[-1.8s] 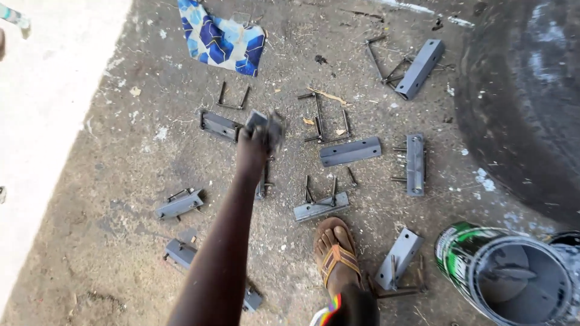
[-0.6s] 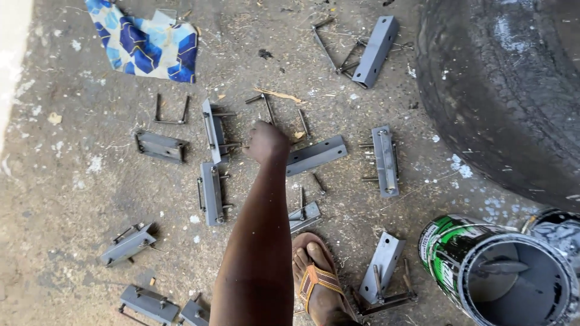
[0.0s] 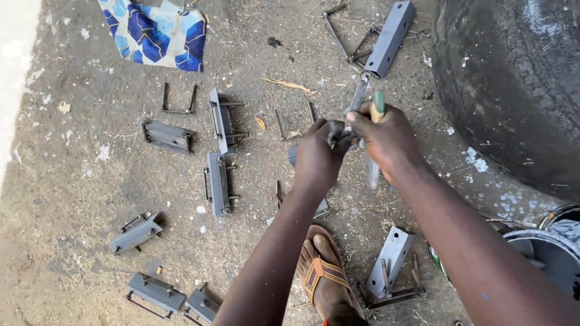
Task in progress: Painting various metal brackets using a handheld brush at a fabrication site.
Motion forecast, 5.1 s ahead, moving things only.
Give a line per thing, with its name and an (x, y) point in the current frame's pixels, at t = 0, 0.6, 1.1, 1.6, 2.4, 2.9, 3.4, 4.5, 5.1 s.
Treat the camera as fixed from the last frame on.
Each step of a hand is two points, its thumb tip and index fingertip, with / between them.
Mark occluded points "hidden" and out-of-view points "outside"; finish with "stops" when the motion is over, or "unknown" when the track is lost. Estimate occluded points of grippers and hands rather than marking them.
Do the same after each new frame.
paintbrush with green-tipped handle: (376, 136) (409, 194) (408, 201) (415, 198) (411, 170) (406, 171) (392, 173) (390, 172) (386, 163)
grey angle bracket with holes: (294, 156) (332, 146) (330, 147) (331, 151) (350, 146) (350, 148) (338, 146) (335, 150) (329, 158)
flat bar with two bolts: (355, 109) (386, 170) (387, 177) (396, 168) (382, 150) (373, 149) (367, 146) (364, 150) (353, 155)
left hand: (351, 142)/(346, 131) (327, 143)/(322, 139) (325, 148)/(318, 140) (315, 152)/(318, 150) (335, 129)/(337, 132) (339, 129)/(344, 133) (333, 127)/(338, 131) (328, 129)/(335, 132) (332, 133)/(342, 136)
right hand: (349, 119)/(350, 122) (388, 172)/(383, 171) (387, 178)/(381, 173) (395, 172)/(390, 165) (385, 148)/(375, 137) (375, 151)/(371, 145) (371, 139)/(362, 150) (365, 140)/(357, 154) (358, 147)/(356, 157)

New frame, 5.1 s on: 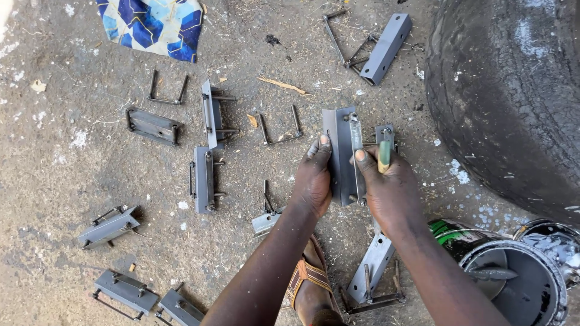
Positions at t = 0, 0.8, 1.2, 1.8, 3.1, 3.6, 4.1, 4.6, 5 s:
paintbrush with green-tipped handle: (383, 168) (368, 163) (317, 151) (340, 183) (327, 182) (335, 179) (340, 140) (353, 193) (382, 289)
grey angle bracket with holes: (341, 155) (304, 174) (240, 184) (282, 166) (304, 158) (300, 154) (298, 121) (292, 103) (292, 125)
flat bar with two bolts: (356, 156) (320, 175) (251, 178) hidden hidden hidden hidden hidden (302, 126)
flat bar with two bolts: (282, 136) (282, 136) (281, 142) (304, 155) (299, 162) (300, 153) (300, 123) (287, 103) (288, 120)
thin wood splinter: (283, 85) (283, 85) (283, 85) (247, 124) (240, 193) stops
left hand: (331, 135)/(340, 139) (301, 166)/(305, 168) (234, 175)/(236, 177) (274, 155)/(279, 153) (299, 162)/(307, 157) (287, 147)/(299, 153) (301, 117)/(304, 123) (294, 117)/(287, 116) (350, 177)/(340, 174)
right hand: (357, 150)/(353, 160) (345, 165)/(351, 164) (295, 151)/(289, 141) (313, 159)/(312, 156) (304, 175)/(307, 169) (293, 161)/(310, 146) (312, 138)/(329, 128) (338, 193)/(342, 196) (364, 277)/(366, 273)

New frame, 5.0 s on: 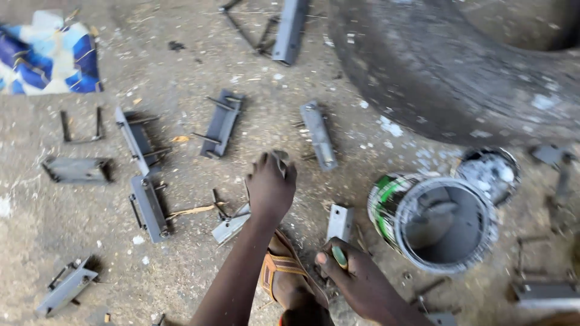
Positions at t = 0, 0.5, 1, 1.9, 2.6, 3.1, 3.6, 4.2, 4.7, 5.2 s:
paintbrush with green-tipped handle: (342, 261) outside hidden hidden hidden hidden hidden outside outside outside
left hand: (291, 164)/(282, 163) outside/(558, 286) outside/(561, 324) outside unknown
right hand: (321, 255)/(327, 249) outside unknown

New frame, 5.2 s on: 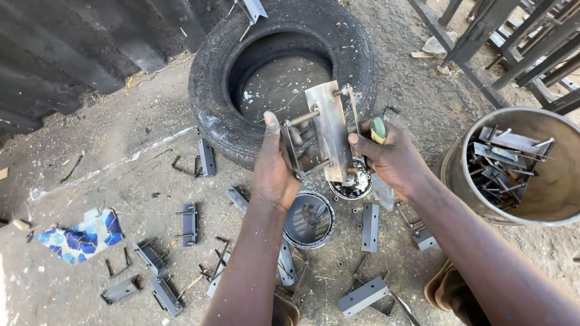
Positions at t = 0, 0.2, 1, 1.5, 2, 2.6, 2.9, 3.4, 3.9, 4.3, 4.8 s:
paintbrush with green-tipped handle: (381, 158) (381, 161) (345, 166) (394, 159) (387, 161) (397, 152) (398, 154) (399, 156) (396, 166) (396, 163) (397, 158)
unpainted rusty bracket assembly with bolts: (326, 133) (326, 136) (322, 170) (321, 166) (333, 168) (325, 168) stops
left hand: (271, 120)/(298, 132) (289, 123)/(315, 126) (348, 141)/(312, 155) (349, 142)/(312, 149) (341, 144)/(339, 158) (335, 144)/(332, 155) (337, 147)/(332, 156) (340, 149)/(329, 149) (343, 148)/(336, 149) (347, 146)/(340, 147) (340, 147)/(336, 150)
right hand: (349, 135)/(349, 135) (351, 141)/(350, 139) (329, 179)/(331, 175) (359, 138)/(356, 137) (352, 134)/(353, 138) (367, 135)/(365, 130) (363, 140)/(366, 133) (366, 137)/(365, 136) (361, 141)/(360, 144) (362, 136)/(361, 141) (365, 140)/(368, 136)

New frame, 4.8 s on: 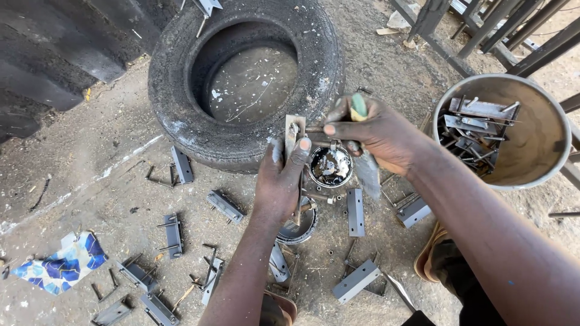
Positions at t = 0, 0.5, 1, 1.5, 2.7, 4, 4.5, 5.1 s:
paintbrush with green-tipped handle: (363, 143) (363, 148) (357, 157) (343, 145) (353, 150) (333, 173) (329, 170) (336, 184)
unpainted rusty bracket assembly with bolts: (295, 165) (296, 163) (288, 162) (285, 162) (278, 168) (267, 164) stops
left hand: (304, 139)/(303, 142) (303, 139)/(304, 142) (301, 129)/(286, 132) (304, 134)/(272, 143) (287, 140)/(269, 151) (259, 134)/(258, 152) (263, 132)/(262, 149) (265, 132)/(262, 148)
right hand: (328, 128)/(332, 124) (327, 130)/(325, 124) (327, 125)/(324, 131) (324, 153)/(313, 147) (325, 129)/(322, 130) (304, 168)/(296, 157) (302, 164)/(293, 167) (307, 166)/(293, 165)

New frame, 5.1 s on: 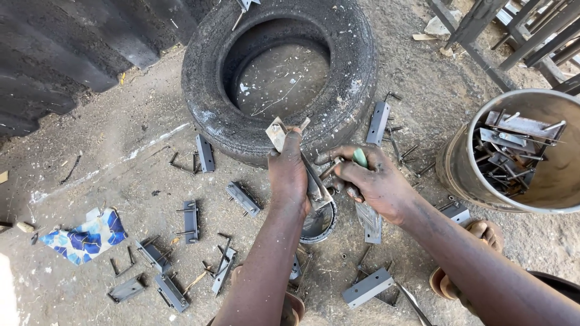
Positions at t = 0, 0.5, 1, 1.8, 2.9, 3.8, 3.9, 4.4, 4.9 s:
paintbrush with green-tipped handle: (365, 188) (363, 188) (367, 188) (352, 213) (353, 213) (359, 209) stops
unpainted rusty bracket assembly with bolts: (299, 163) (299, 163) (299, 164) (279, 157) (286, 156) (291, 156) (294, 157) (289, 156) (297, 156)
left hand: (296, 130)/(290, 146) (297, 129)/(290, 144) (297, 134)/(296, 149) (262, 125)/(277, 130) (273, 122)/(287, 126) (284, 119)/(294, 128) (288, 122)/(297, 131) (285, 121)/(294, 129) (292, 121)/(301, 130)
right hand: (338, 168)/(323, 166) (336, 165)/(323, 167) (342, 153)/(333, 154) (328, 170)/(320, 176) (325, 171)/(320, 176) (327, 179)/(323, 185) (324, 172)/(323, 185) (327, 184)/(326, 186) (319, 176)/(318, 182)

